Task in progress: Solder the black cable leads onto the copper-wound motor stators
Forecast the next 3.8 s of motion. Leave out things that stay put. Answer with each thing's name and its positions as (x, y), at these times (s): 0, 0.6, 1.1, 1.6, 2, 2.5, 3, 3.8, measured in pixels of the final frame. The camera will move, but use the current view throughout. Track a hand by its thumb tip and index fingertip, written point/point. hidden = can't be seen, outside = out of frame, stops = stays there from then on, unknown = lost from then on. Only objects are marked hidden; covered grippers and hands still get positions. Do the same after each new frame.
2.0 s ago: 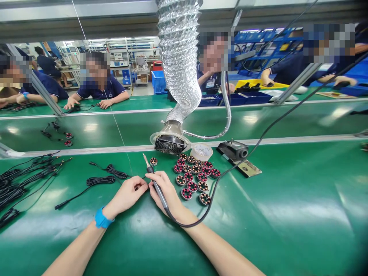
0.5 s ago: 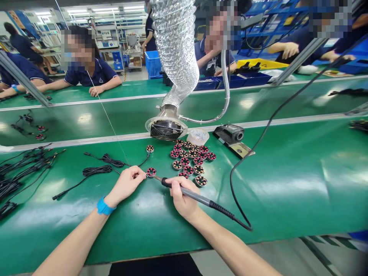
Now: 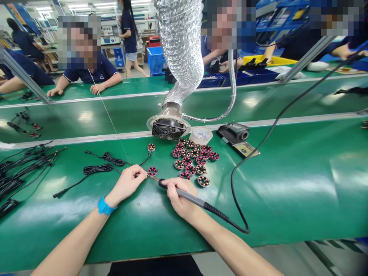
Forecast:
grey soldering iron: (184, 194) (187, 192) (170, 183) (158, 175) (162, 175) (161, 173) (159, 174) (178, 171)
thin silver solder wire: (114, 127) (115, 128) (113, 126) (112, 123) (107, 119) (107, 111) (110, 118) (111, 132)
red copper-wound stator: (152, 172) (152, 172) (152, 172) (152, 171) (156, 170) (157, 170) (156, 170) (161, 172)
left hand: (146, 173)/(145, 180) (147, 173)/(145, 180) (147, 173)/(146, 180) (148, 171)/(146, 178) (149, 169)/(144, 175) (152, 170)/(148, 172) (154, 173)/(150, 177) (139, 160)/(143, 161)
right hand: (171, 181)/(162, 185) (174, 179)/(165, 182) (162, 175)/(156, 166) (156, 175)/(145, 162) (157, 174)/(150, 160) (158, 175)/(151, 160) (157, 173)/(148, 163) (172, 162)/(167, 155)

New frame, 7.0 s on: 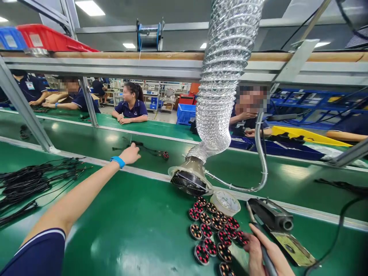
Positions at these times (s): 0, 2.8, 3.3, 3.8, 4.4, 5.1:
grey soldering iron: (265, 251) hidden (180, 254) (172, 237) (171, 235) (176, 233)
thin silver solder wire: (132, 136) (132, 136) (132, 136) hidden hidden (124, 161)
bundled black cable: (147, 150) (91, 146) stops
black cable with attached stator: (144, 146) (98, 142) stops
bunch of black cables: hidden (56, 180) (89, 205) (96, 204) stops
red copper-wound stator: (242, 239) hidden hidden (165, 227) (165, 224) (168, 225)
left hand: (140, 156)/(138, 153) (68, 186)/(69, 189) (123, 215)/(122, 219) (103, 154)/(119, 152) (108, 154)/(120, 154) (139, 183)/(140, 187)

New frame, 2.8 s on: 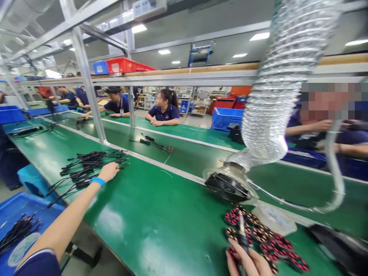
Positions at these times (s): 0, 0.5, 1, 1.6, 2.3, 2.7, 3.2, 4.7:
grey soldering iron: hidden (218, 245) (209, 230) (208, 229) (214, 228) (204, 217) (206, 218) (203, 211)
thin silver solder wire: (168, 157) (168, 157) hidden hidden (161, 158) (172, 153) stops
bunch of black cables: (109, 164) (133, 187) (138, 187) stops
red copper-wound stator: hidden hidden (202, 219) (202, 217) (205, 219) (198, 212) (197, 207) (197, 207)
left hand: (119, 169)/(119, 171) (162, 201)/(160, 204) (150, 148)/(161, 149) (152, 149)/(161, 151) (175, 178)/(176, 182) (181, 195)/(180, 199) (190, 206)/(193, 207) (195, 205)/(190, 207)

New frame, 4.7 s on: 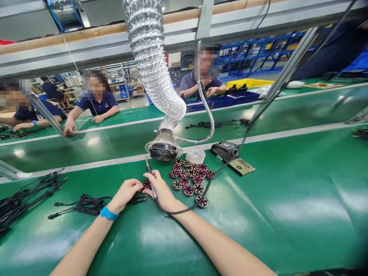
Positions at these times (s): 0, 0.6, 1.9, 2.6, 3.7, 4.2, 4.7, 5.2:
thin silver solder wire: (112, 148) (110, 144) (111, 142) (114, 145) (127, 148) (122, 147) (110, 148) (111, 146)
left hand: (143, 185)/(141, 190) (142, 182)/(141, 185) (142, 179)/(141, 185) (145, 188)/(143, 192) (144, 184)/(143, 187) (142, 180)/(144, 181) (142, 184)/(142, 188) (145, 185)/(141, 192)

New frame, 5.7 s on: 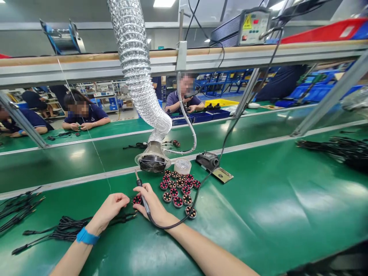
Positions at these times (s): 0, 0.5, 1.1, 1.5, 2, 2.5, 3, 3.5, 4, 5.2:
grey soldering iron: (143, 199) (144, 201) (146, 201) (144, 199) (147, 196) (145, 196) (147, 196) (140, 206) (145, 197) (155, 196)
thin silver solder wire: (101, 161) (100, 169) (100, 169) (100, 169) (98, 164) (98, 163) (97, 162) (98, 169) (97, 167) (95, 162)
red copper-wound stator: (138, 200) (138, 200) (139, 199) (138, 200) (135, 202) (133, 204) (133, 202) (130, 207) (132, 202) (136, 201)
left hand: (133, 197)/(127, 205) (126, 229)/(124, 220) (130, 241)/(125, 233) (132, 212)/(129, 209) (130, 203)/(130, 206) (131, 203)/(129, 208) (131, 199)/(131, 203) (129, 218)/(131, 220) (132, 209)/(130, 214) (131, 199)/(128, 204)
right hand: (136, 207)/(133, 191) (136, 201)/(133, 192) (136, 202)/(134, 190) (137, 205)/(133, 191) (139, 195)/(135, 185) (134, 199)/(133, 188) (135, 199)/(136, 188) (131, 204)/(127, 196) (131, 203)/(134, 190) (143, 192)/(138, 196)

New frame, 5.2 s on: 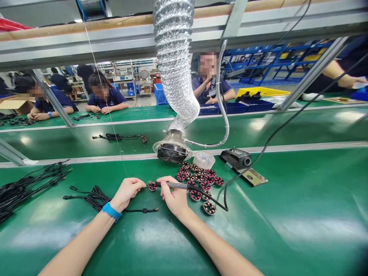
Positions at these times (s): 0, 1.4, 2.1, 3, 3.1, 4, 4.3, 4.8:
grey soldering iron: (174, 185) (175, 184) (176, 183) (157, 182) (156, 183) (168, 184) (181, 187) (176, 187)
right hand: (162, 179)/(156, 182) (162, 180)/(156, 183) (163, 178)/(158, 181) (151, 182)/(146, 171) (150, 182)/(145, 171) (160, 177)/(154, 173) (168, 178)/(159, 186) (163, 179)/(155, 187)

